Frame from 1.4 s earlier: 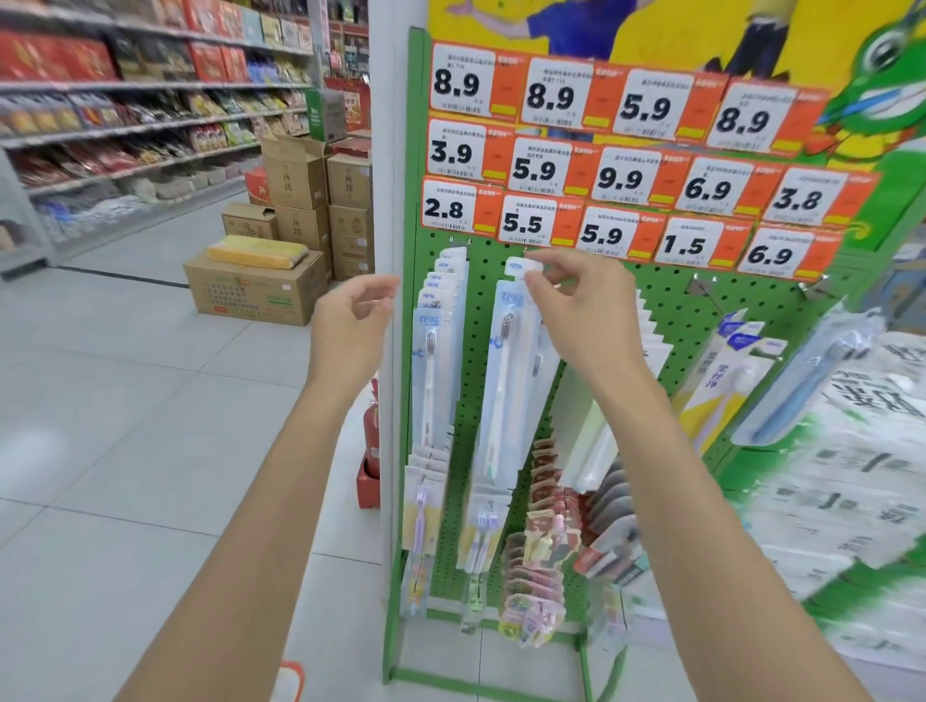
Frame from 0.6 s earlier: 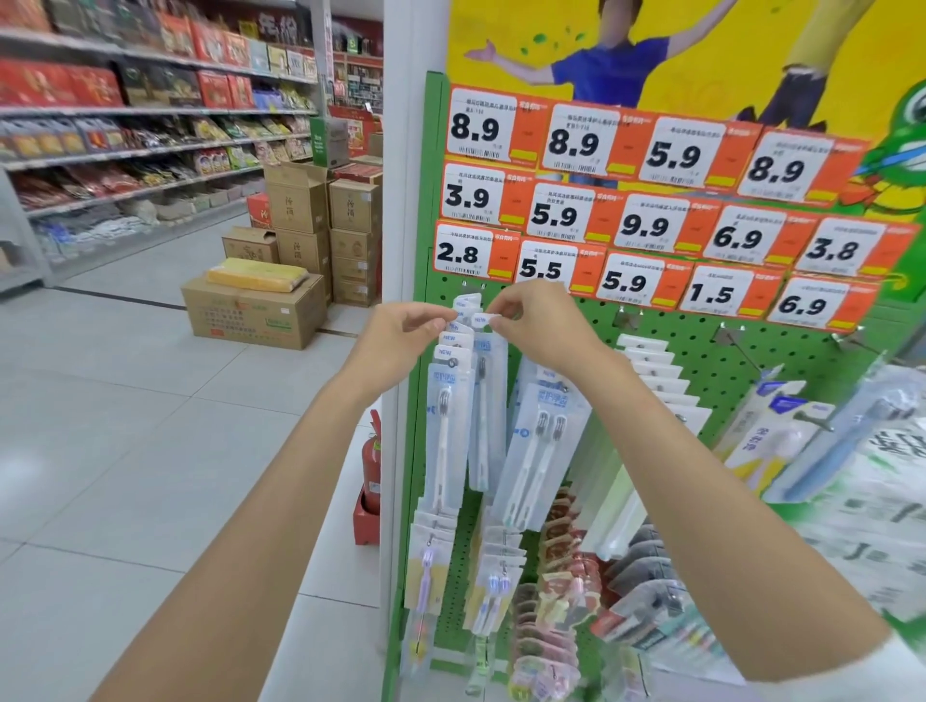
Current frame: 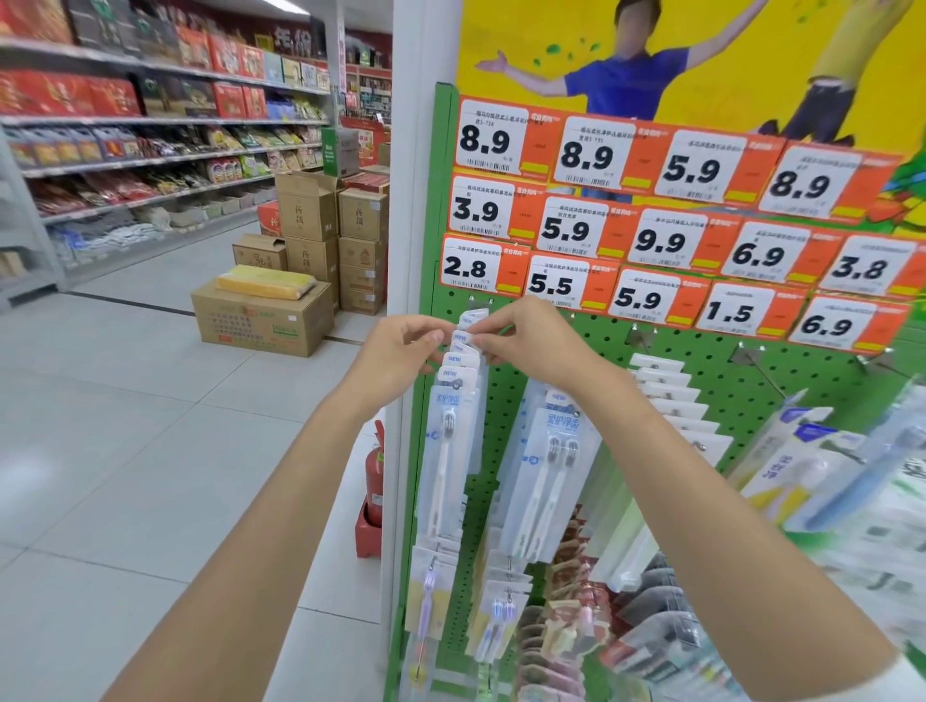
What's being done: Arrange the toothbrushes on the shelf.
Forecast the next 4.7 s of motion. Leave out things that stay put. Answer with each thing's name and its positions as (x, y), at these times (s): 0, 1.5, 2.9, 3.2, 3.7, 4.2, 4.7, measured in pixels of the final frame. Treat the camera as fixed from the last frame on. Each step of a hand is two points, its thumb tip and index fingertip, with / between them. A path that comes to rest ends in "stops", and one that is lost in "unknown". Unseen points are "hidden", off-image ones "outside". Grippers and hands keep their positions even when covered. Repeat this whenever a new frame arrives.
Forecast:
single toothbrush in pale blue pack: hidden (512, 442) (531, 409) (527, 386) (520, 372) (517, 378) (530, 408)
left hand: (437, 332)/(458, 331) (487, 304)/(501, 290) (519, 308)/(519, 280) (553, 310)/(555, 292) (486, 296)/(526, 284) (503, 302)/(533, 285) (573, 348)/(550, 308)
right hand: (474, 335)/(464, 337) (560, 343)/(539, 324) (542, 408)/(551, 392) (543, 397)/(539, 359) (522, 445)/(516, 411) (580, 334)/(586, 297) (581, 271)/(588, 270)

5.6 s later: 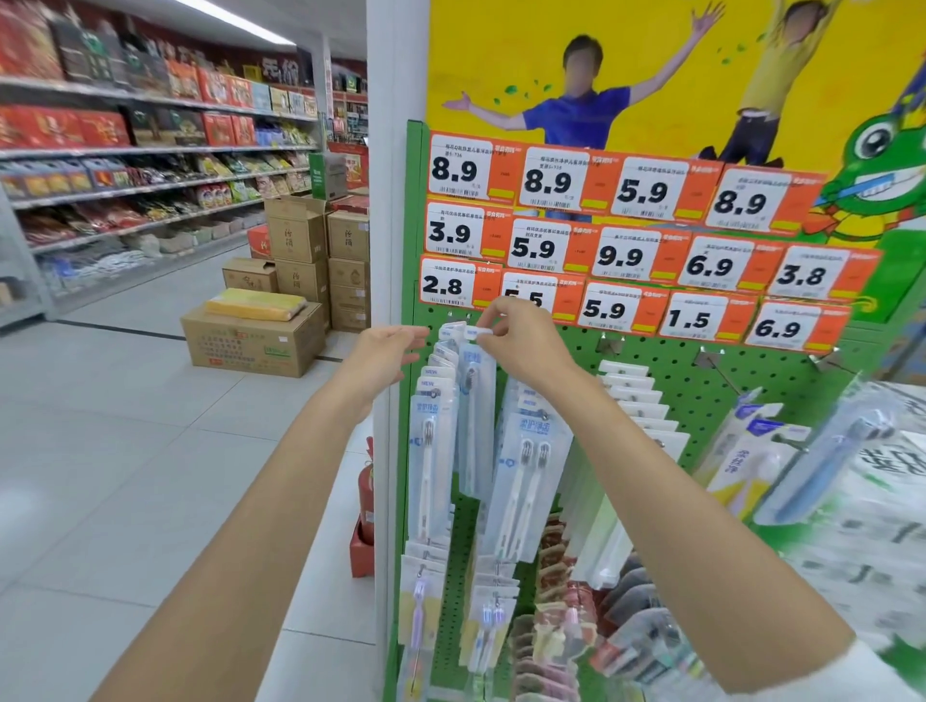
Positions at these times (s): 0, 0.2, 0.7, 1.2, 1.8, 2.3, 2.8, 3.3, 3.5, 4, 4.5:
single toothbrush in pale blue pack: (476, 412) (467, 407) (458, 402) hidden hidden hidden hidden hidden hidden hidden hidden
single toothbrush in pale blue pack: hidden hidden hidden (457, 403) (487, 430) (513, 377) (515, 382) (524, 381) (511, 368) (489, 362) (488, 359)
left hand: (410, 334)/(428, 332) (417, 330)/(438, 341) (411, 328)/(430, 340) (402, 319)/(427, 333) (419, 317)/(438, 297) (516, 323)/(527, 307) (516, 315)/(524, 294) (502, 306)/(503, 290) (485, 291)/(486, 278) (505, 307)/(473, 243) (485, 305)/(495, 263)
right hand: (486, 334)/(480, 330) (468, 346)/(469, 345) (458, 334)/(451, 340) (460, 335)/(463, 344) (502, 343)/(491, 333) (570, 276)/(563, 268) (554, 309)/(541, 317) (524, 361)/(518, 364) (512, 396)/(502, 384) (500, 413)/(499, 359) (488, 425)/(485, 421)

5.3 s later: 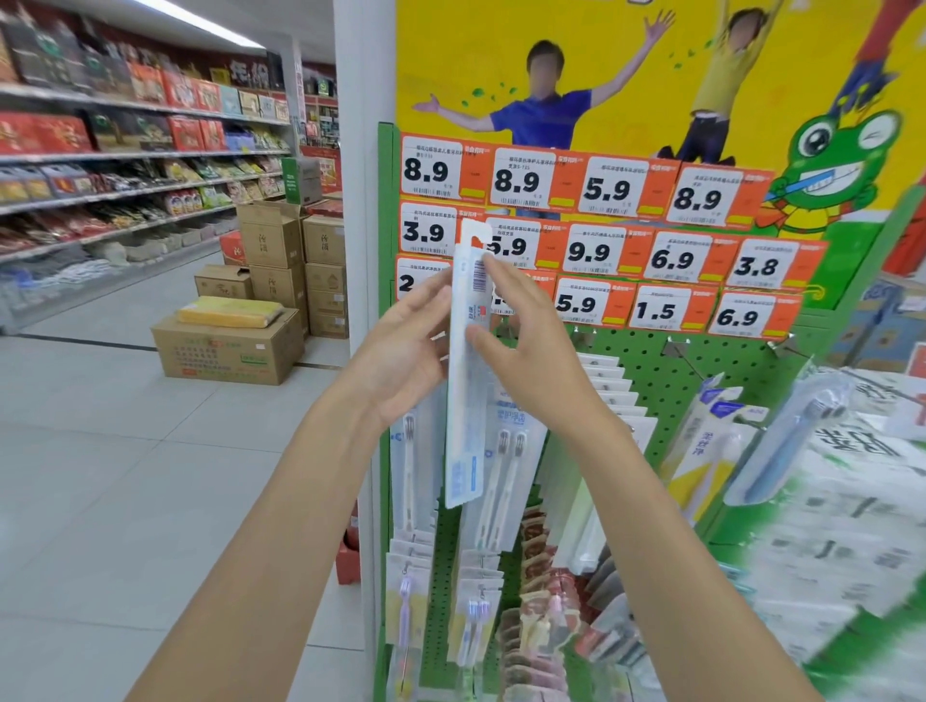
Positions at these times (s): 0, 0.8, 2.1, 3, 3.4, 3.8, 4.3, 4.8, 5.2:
single toothbrush in pale blue pack: (467, 369) (460, 401) (436, 398) hidden hidden hidden hidden hidden hidden
single toothbrush in pale blue pack: hidden hidden hidden (455, 410) (472, 400) (501, 362) (477, 356) (456, 348) (459, 351)
left hand: (458, 294)/(477, 272) (384, 314)/(405, 314) (368, 302)/(411, 325) (371, 296)/(409, 320) (436, 283)/(452, 269) (519, 301)/(527, 297) (489, 287)/(503, 275) (442, 262)/(455, 269) (419, 262)/(429, 259)
right hand: (473, 327)/(483, 259) (470, 306)/(472, 295) (430, 336)/(434, 339) (458, 328)/(454, 335) (508, 320)/(494, 309) (551, 263)/(547, 250) (504, 306)/(499, 305) (461, 357)/(453, 340) (467, 376)/(453, 343)

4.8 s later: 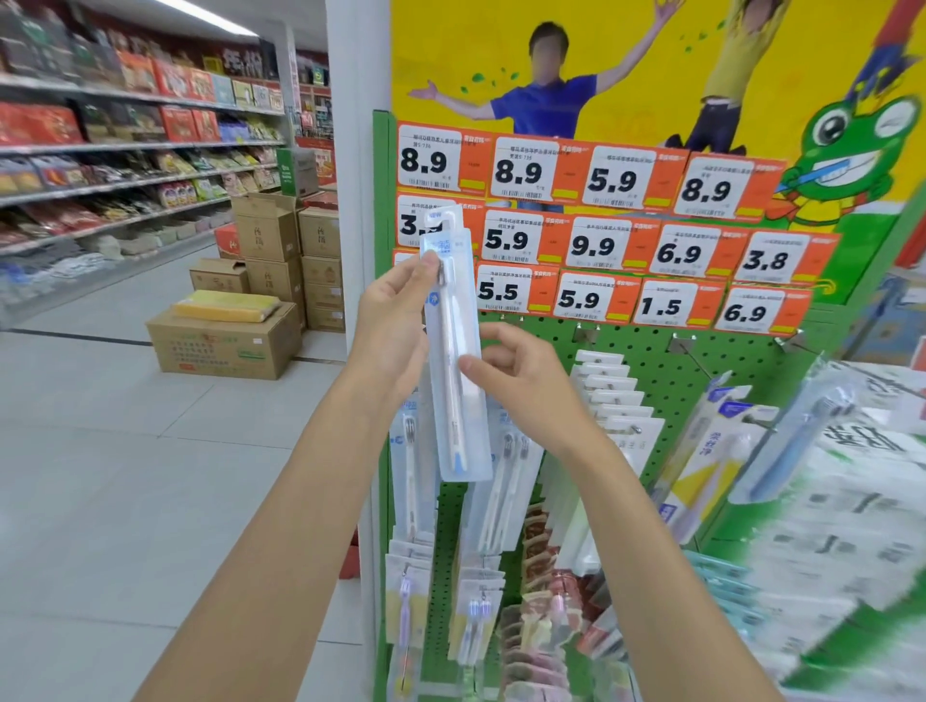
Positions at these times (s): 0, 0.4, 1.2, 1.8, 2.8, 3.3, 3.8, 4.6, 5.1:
single toothbrush in pale blue pack: (456, 347) (460, 350) (422, 324) (444, 360) (463, 382) (455, 383) hidden hidden hidden
twin toothbrush pack, pale blue: (506, 478) (506, 478) (506, 478) (506, 478) (506, 478) (506, 478) (506, 478) (506, 474) (540, 489)
left hand: (441, 257)/(455, 265) (417, 257)/(427, 254) (382, 267)/(408, 235) (433, 273)/(472, 261) (369, 328)/(386, 312) (355, 353)/(371, 338) (348, 356)/(365, 340) (434, 342)/(464, 328) (475, 376)/(504, 361)
right hand: (462, 357)/(453, 339) (468, 377)/(453, 343) (449, 402)/(444, 358) (449, 324)/(482, 239) (468, 286)/(467, 298) (443, 311)/(442, 319) (454, 312)/(439, 312) (533, 401)/(532, 400) (563, 413)/(561, 420)

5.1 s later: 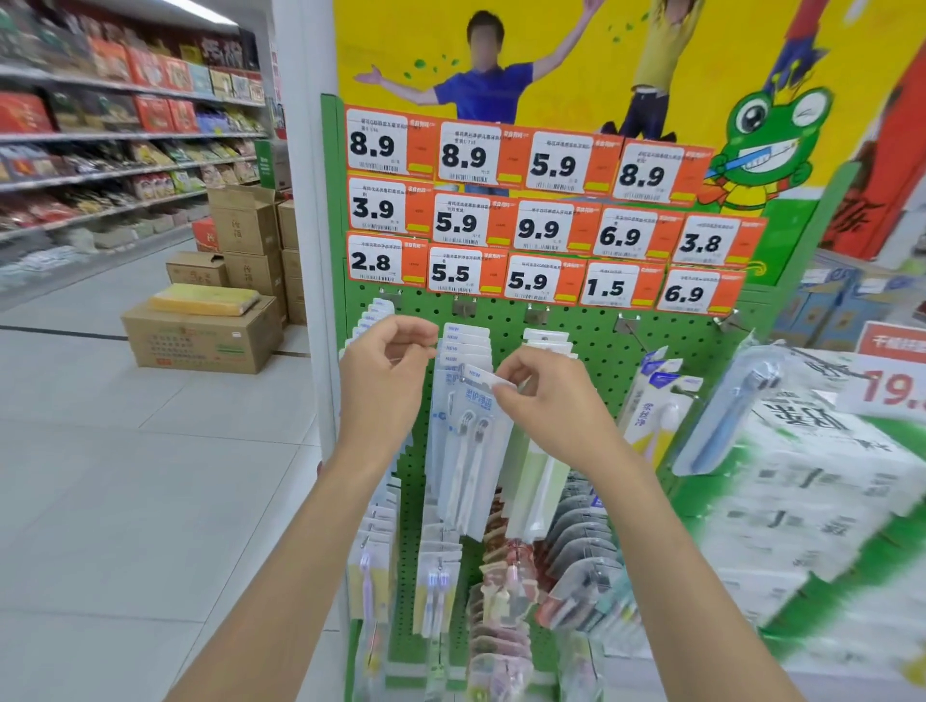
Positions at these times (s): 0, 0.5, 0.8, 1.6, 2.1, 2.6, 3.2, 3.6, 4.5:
twin toothbrush pack, pale blue: (472, 452) (443, 546) (444, 578) (423, 547) (402, 542) (394, 555) (431, 546) (457, 476) (456, 453)
left hand: (415, 348)/(439, 332) (437, 451)/(457, 455) (419, 482)/(440, 485) (393, 496)/(385, 477) (375, 510)/(396, 495) (362, 528)/(387, 509) (434, 527)/(411, 483) (451, 472)/(442, 424) (437, 410)/(437, 362)
right hand: (500, 383)/(497, 390) (466, 440)/(462, 434) (461, 495)/(474, 539) (424, 574)/(414, 543) (420, 583)/(418, 534) (401, 644)/(391, 619) (418, 518)/(405, 527) (469, 450)/(460, 434) (493, 345)/(481, 348)

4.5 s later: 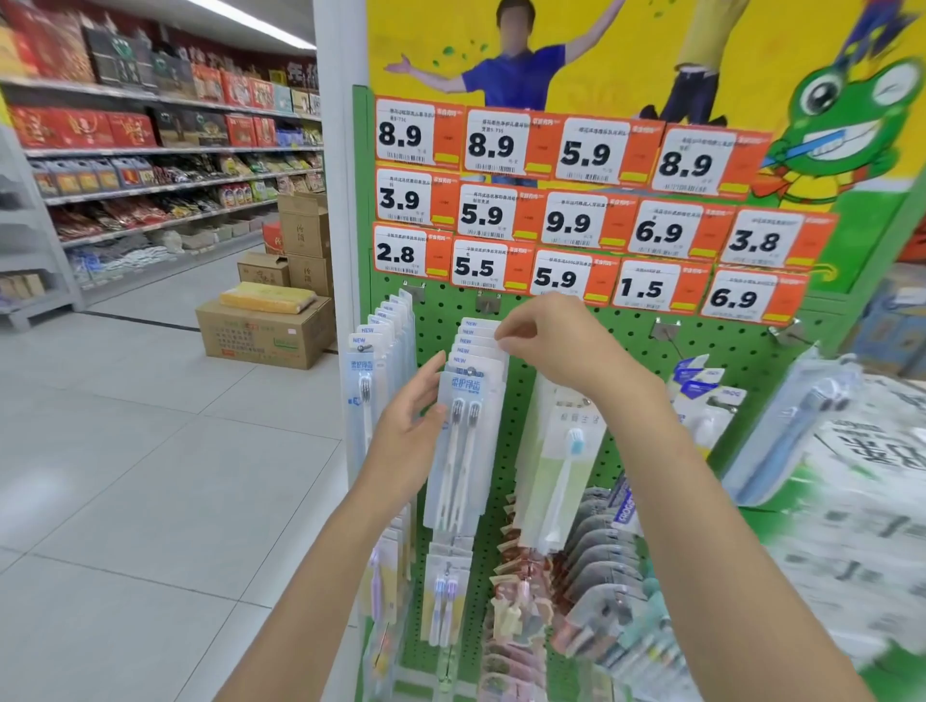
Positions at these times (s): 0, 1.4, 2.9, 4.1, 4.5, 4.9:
twin toothbrush pack, pale blue: hidden (495, 493) (467, 508) (412, 545) (440, 554) (458, 504)
left hand: (444, 402)/(448, 354) (470, 409)/(471, 388) (427, 449)/(423, 420) (355, 484)/(404, 472) (450, 518)/(431, 465) (490, 500)/(448, 441)
right hand: (506, 339)/(494, 342) (532, 383)/(524, 365) (479, 490)/(478, 528) (427, 505)/(441, 465) (438, 478)/(429, 456) (490, 453)/(499, 426)

